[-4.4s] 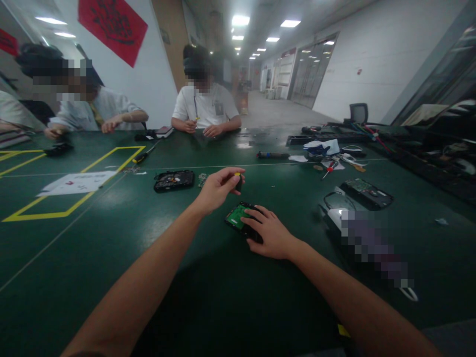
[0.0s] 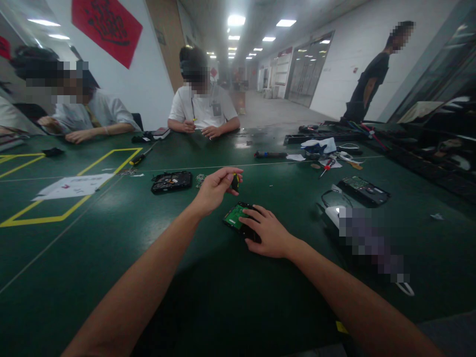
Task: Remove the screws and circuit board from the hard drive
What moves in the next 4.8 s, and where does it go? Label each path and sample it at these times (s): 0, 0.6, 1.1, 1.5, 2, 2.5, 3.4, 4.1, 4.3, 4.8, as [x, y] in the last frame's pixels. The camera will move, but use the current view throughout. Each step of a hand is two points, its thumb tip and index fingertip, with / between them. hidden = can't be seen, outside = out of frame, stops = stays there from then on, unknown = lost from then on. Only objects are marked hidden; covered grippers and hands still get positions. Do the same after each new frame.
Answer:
left hand: [235, 175]/[243, 172] [241, 181]/[241, 174] [238, 176]/[241, 175] [240, 178]/[242, 175] [242, 178]/[243, 173] [235, 183]/[242, 176] [234, 178]/[242, 174] [237, 182]/[250, 170] [241, 184]/[247, 174] [242, 184]/[246, 172]

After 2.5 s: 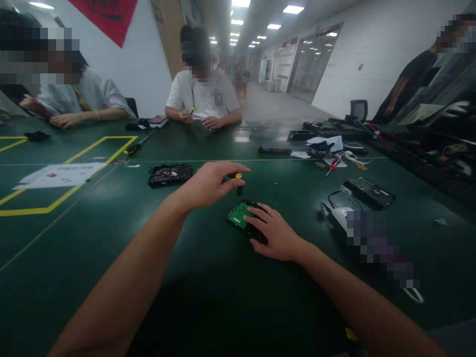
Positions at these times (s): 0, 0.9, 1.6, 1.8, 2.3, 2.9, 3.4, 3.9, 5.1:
left hand: [244, 180]/[251, 173] [242, 174]/[250, 171] [245, 179]/[259, 167] [249, 182]/[255, 171] [249, 182]/[253, 169] [245, 176]/[256, 163] [248, 175]/[253, 164] [250, 178]/[256, 170] [246, 178]/[253, 168]

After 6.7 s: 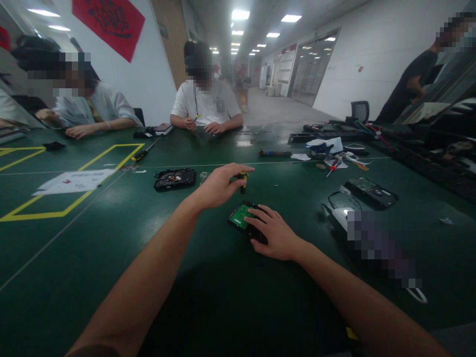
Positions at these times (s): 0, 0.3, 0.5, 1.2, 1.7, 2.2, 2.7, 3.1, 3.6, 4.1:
left hand: [245, 181]/[255, 171] [251, 183]/[249, 177] [250, 181]/[249, 172] [244, 178]/[250, 169] [251, 184]/[247, 178] [246, 180]/[248, 173] [249, 188]/[254, 173] [243, 185]/[247, 174] [238, 179]/[246, 171] [239, 182]/[242, 169]

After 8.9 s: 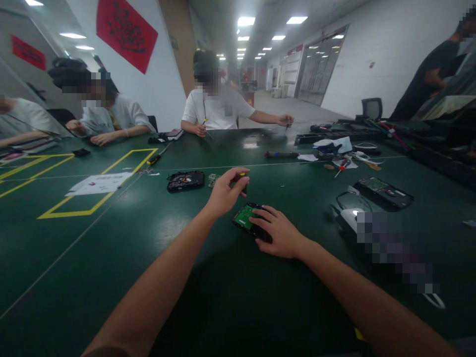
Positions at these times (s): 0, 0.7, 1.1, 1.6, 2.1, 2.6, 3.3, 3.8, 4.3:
left hand: [249, 179]/[250, 171] [244, 178]/[252, 167] [247, 183]/[253, 166] [248, 186]/[256, 170] [246, 188]/[256, 170] [248, 190]/[255, 169] [246, 185]/[255, 169] stops

